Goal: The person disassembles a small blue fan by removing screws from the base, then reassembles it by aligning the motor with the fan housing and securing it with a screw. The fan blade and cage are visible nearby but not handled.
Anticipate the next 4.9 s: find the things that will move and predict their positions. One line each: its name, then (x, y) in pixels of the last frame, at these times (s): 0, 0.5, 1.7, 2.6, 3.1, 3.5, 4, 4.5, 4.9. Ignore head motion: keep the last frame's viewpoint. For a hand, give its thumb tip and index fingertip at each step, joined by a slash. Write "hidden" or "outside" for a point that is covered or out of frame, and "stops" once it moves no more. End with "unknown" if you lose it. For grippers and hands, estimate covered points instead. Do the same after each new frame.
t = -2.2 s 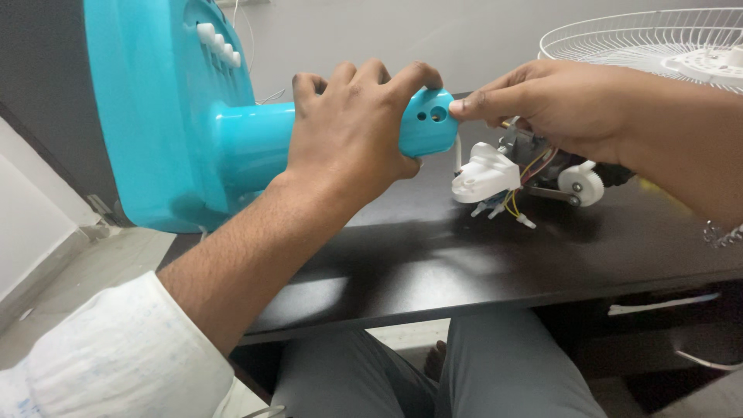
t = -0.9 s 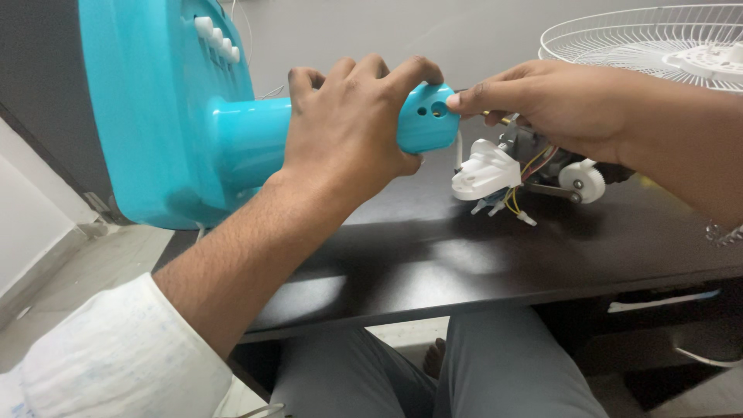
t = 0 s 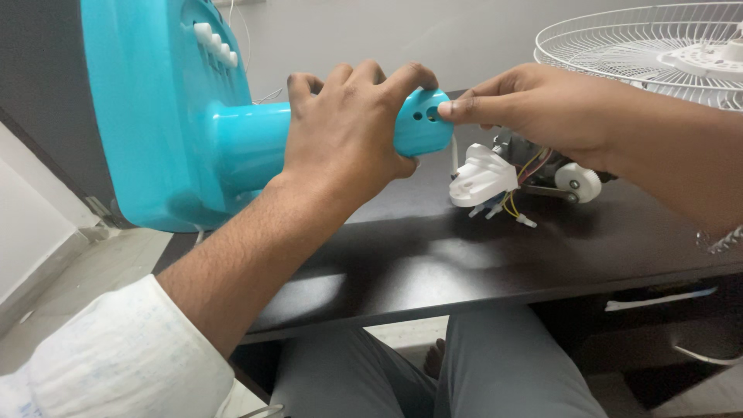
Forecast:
white wing screw: hidden hidden hidden hidden hidden hidden outside (501, 50) (435, 100)
right hand: (447, 112)/(464, 124) (452, 116)/(467, 127) (515, 69)/(522, 67) outside outside outside outside (525, 69)/(525, 41) (445, 117)/(441, 82)

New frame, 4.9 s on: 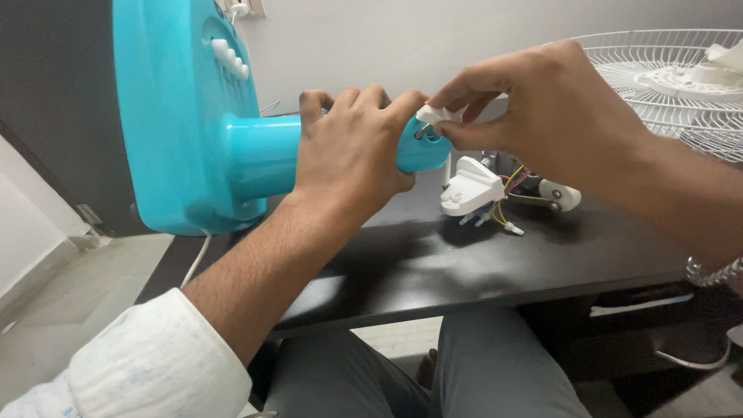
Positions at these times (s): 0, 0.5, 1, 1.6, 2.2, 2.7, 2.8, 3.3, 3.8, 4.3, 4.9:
white wing screw: (432, 116) (425, 128) (424, 129) (427, 127) (427, 129) (423, 127) (422, 127) (425, 131) stops
left hand: (407, 184)/(420, 105) (414, 187)/(417, 98) (407, 181)/(407, 82) (408, 179)/(405, 84) (413, 181)/(403, 80) (406, 182)/(402, 76) (408, 183)/(403, 76) (411, 182)/(401, 75) (419, 185)/(399, 76) (412, 178)/(402, 68) (410, 178)/(402, 70)
right hand: (441, 132)/(437, 100) (424, 151)/(427, 116) (433, 153)/(426, 112) (439, 159)/(447, 101) (429, 185)/(457, 124) (449, 148)/(497, 77) (441, 147)/(492, 74) (432, 173)/(464, 142) (430, 187)/(471, 101) (433, 190)/(480, 113) (432, 180)/(478, 101)

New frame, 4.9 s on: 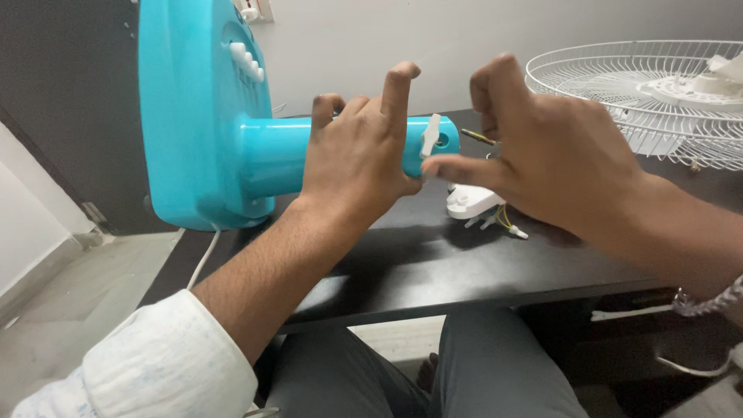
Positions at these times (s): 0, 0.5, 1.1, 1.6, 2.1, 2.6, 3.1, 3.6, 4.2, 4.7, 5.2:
blue fan base with neck: (241, 140) (239, 139) (240, 137) (237, 135) (235, 140) (231, 139) (237, 139) (240, 141) (232, 140) stops
fan motor with white bracket: (485, 201) (485, 201) (537, 167) (566, 126) (565, 127) (568, 129) (558, 133) (549, 138) stops
left hand: (414, 180)/(409, 75) (426, 190)/(430, 108) (427, 201)/(417, 124) (429, 197)/(414, 121) (428, 187)/(430, 116) (427, 178)/(424, 116) (438, 186)/(432, 119) (441, 187)/(431, 122) (442, 177)/(429, 121) (448, 172)/(430, 114) (443, 178)/(430, 113)
right hand: (436, 182)/(482, 106) (531, 132)/(584, 75) (532, 151)/(541, 161) (580, 114)/(573, 121) (573, 125)/(572, 116) (567, 134)/(571, 105) (554, 146)/(570, 103) (548, 147)/(566, 110) (548, 150)/(562, 112) (550, 148)/(577, 105) (548, 152)/(573, 108)

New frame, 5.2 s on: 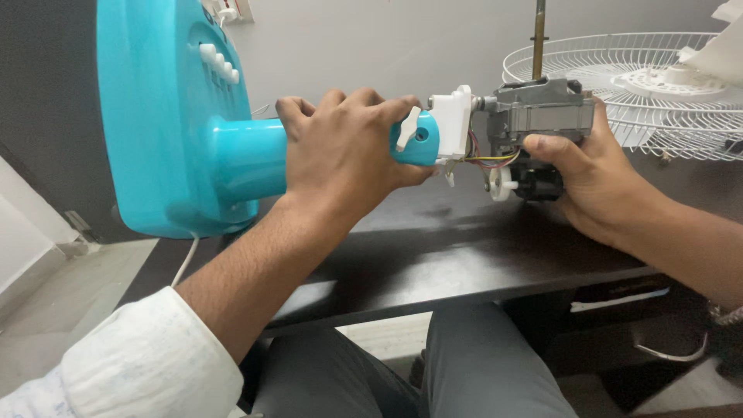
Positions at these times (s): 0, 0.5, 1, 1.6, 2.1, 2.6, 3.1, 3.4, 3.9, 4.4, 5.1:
blue fan base with neck: (210, 143) (225, 137) stops
white wing screw: (409, 128) (412, 127) (412, 130) (411, 137) (415, 146) (413, 148) (410, 144) (408, 141) (414, 142) (412, 146) (411, 149)
left hand: (428, 173)/(413, 109) (422, 160)/(417, 111) (419, 160)/(415, 81) (411, 155)/(408, 55) (420, 134)/(387, 60) (418, 166)/(459, 69) (406, 142)/(433, 54) (420, 149)/(427, 63) (415, 150)/(414, 62) (417, 158)/(446, 62) (416, 150)/(440, 68)
right hand: (528, 144)/(552, 101) (531, 144)/(546, 111) (530, 145)/(551, 107) (529, 146)/(554, 108) (528, 148)/(551, 109) (525, 151)/(548, 107) (524, 151)/(547, 110) stops

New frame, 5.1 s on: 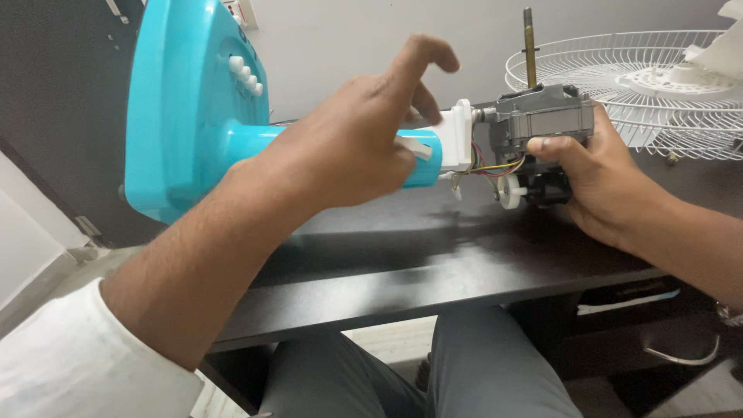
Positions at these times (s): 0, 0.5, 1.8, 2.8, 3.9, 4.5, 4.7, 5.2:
blue fan base with neck: (226, 143) (226, 143) (218, 138) (212, 140) (212, 132) stops
left hand: (417, 147)/(442, 63) (409, 154)/(444, 68) (407, 184)/(407, 112) (419, 182)/(416, 108) (402, 192)/(444, 110) (405, 182)/(447, 127) (415, 170)/(417, 130) (415, 179)/(414, 129)

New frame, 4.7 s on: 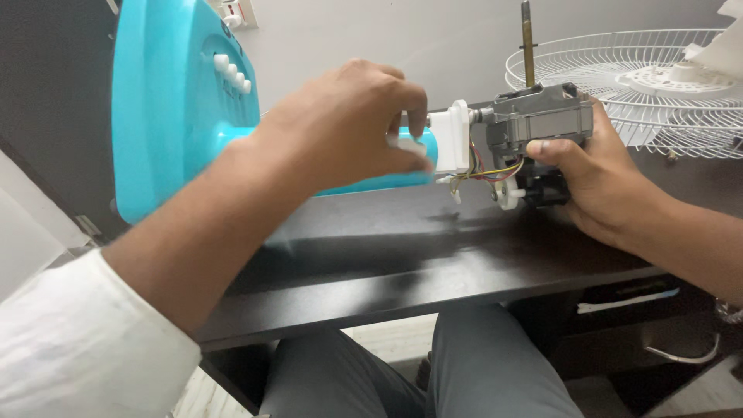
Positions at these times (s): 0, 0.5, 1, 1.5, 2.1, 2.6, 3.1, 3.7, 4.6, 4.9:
left hand: (413, 169)/(415, 128) (413, 178)/(412, 128) (401, 173)/(451, 73) (393, 158)/(445, 120) (426, 168)/(400, 125) (419, 176)/(420, 133) (415, 182)/(430, 131) (408, 178)/(415, 135) (407, 168)/(372, 150) (395, 187)/(441, 146)

